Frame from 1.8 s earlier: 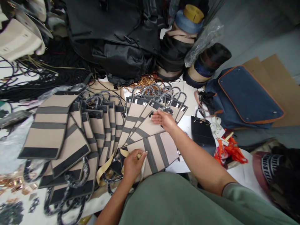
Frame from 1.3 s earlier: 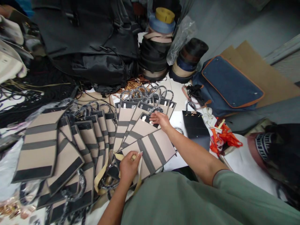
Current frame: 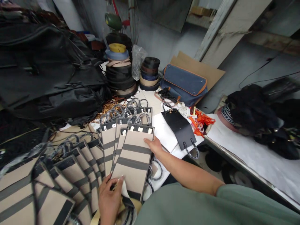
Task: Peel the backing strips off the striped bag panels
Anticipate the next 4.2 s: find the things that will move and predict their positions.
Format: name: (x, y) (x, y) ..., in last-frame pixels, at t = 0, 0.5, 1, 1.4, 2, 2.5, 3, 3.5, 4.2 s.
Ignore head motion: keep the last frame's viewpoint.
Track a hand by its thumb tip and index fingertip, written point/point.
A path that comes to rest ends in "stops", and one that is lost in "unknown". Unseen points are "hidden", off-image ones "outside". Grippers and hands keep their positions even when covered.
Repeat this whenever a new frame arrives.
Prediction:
tape strip with yellow backing: (127, 197) (123, 206) (121, 209) outside outside outside (106, 189) (113, 177) (120, 162)
striped bag panels with handles: (134, 162) (131, 170) (206, 119) (185, 126) (189, 129) stops
left hand: (121, 180)/(119, 184) (119, 188)/(117, 192) (116, 191)/(117, 193) (71, 224)/outside unknown
right hand: (146, 141)/(147, 138) (139, 149)/(139, 146) (207, 106)/(209, 101) (171, 130)/(173, 124) unknown

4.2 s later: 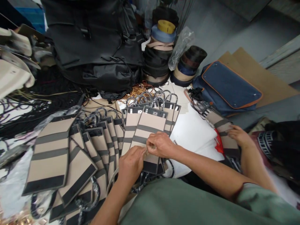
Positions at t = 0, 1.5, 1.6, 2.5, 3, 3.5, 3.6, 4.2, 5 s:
tape strip with yellow backing: (145, 151) (143, 166) (143, 169) (146, 153) (143, 160) (143, 158) (143, 158) (144, 154) (136, 161)
left hand: (145, 154)/(148, 152) (146, 153)/(144, 153) (147, 153)/(145, 154) (147, 152)/(148, 153) (147, 148)/(147, 150) (147, 150)/(147, 150) (147, 150)/(147, 150) (146, 153)/(147, 152) (138, 148)/(139, 149)
right hand: (151, 144)/(151, 145) (168, 112)/(168, 113) (161, 124)/(160, 122) (151, 146)/(151, 147) (156, 110)/(156, 112) (157, 109)/(158, 108) (158, 108)/(159, 107) (149, 148)/(149, 149) (146, 109)/(147, 109)

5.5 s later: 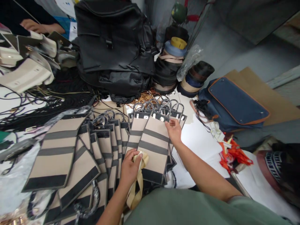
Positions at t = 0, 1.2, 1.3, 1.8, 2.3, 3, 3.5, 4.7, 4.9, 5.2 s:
tape strip with yellow backing: (140, 169) (159, 187) (159, 184) (150, 181) (146, 165) (139, 166) (140, 164) (137, 167) stops
striped bag panel with handles: (154, 146) (204, 139) (209, 156) (193, 146) stops
left hand: (141, 155)/(141, 156) (160, 176)/(157, 169) (160, 175)/(156, 166) (152, 163)/(150, 167) (146, 148)/(149, 148) (134, 143)/(135, 143) (141, 150)/(139, 150) (139, 151)/(138, 150) (138, 152)/(137, 149) (138, 152)/(137, 154)
right hand: (166, 123)/(169, 121) (202, 145)/(202, 140) (188, 147)/(188, 140) (154, 158)/(152, 159) (151, 143)/(150, 144) (156, 115)/(157, 113) (142, 147)/(141, 148) (146, 116)/(146, 113) (147, 114)/(146, 112) (139, 148)/(138, 146)

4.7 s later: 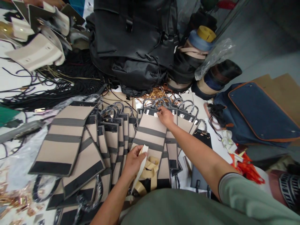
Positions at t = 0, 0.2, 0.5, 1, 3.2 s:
tape strip with yellow backing: (144, 169) (144, 171) (147, 171) (146, 172) (159, 210)
striped bag panel with handles: (150, 139) (150, 139) (150, 139) (150, 139) (211, 164)
left hand: (148, 152)/(146, 150) (147, 153)/(146, 150) (148, 155)/(147, 156) (148, 154)/(149, 155) (167, 186)/(161, 183)
right hand: (158, 113)/(158, 110) (159, 113)/(158, 109) (150, 151)/(149, 148) (149, 137)/(150, 138) (239, 157)/(238, 155)

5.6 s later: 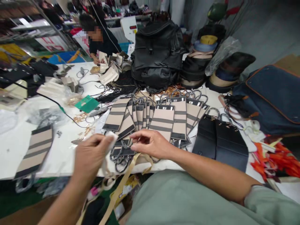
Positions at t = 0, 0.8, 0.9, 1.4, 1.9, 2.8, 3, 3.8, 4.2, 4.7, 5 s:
tape strip with yellow backing: hidden (155, 125) (155, 124) (157, 115) (158, 122) (159, 121) (159, 121) (153, 127) (153, 124) (155, 120) (153, 120)
right hand: (130, 151)/(128, 141) (158, 124)/(156, 124) (158, 122)/(157, 123) (160, 113)/(160, 115) (170, 106)/(170, 108) (161, 118)/(161, 120) (161, 112)/(161, 114) (165, 101)/(164, 101) (154, 115)/(153, 116) (158, 117)/(156, 116) (156, 117)/(156, 118)

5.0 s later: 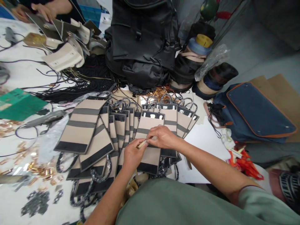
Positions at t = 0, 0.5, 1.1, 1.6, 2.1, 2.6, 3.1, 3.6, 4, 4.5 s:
tape strip with yellow backing: (143, 144) (146, 140) (137, 139) (138, 148) (154, 167) (158, 163) (158, 163) (163, 144) (161, 141) (159, 142)
striped bag panel with handles: (149, 140) (149, 140) (149, 140) (152, 142) (203, 146) (214, 153) (211, 146) stops
left hand: (147, 143)/(146, 142) (145, 140)/(146, 140) (139, 137)/(139, 138) (144, 137)/(144, 140) (157, 158)/(156, 160) (164, 167)/(159, 160) (162, 162)/(158, 160) (163, 146)/(163, 149) (162, 141)/(162, 144) (159, 143)/(160, 144)
right hand: (149, 141)/(148, 142) (147, 119)/(147, 121) (144, 113)/(145, 114) (144, 123)/(148, 116) (224, 137)/(221, 132) (211, 147)/(210, 143) (165, 159)/(162, 160) (167, 141)/(165, 144) (175, 108)/(174, 110) (175, 105)/(175, 104)

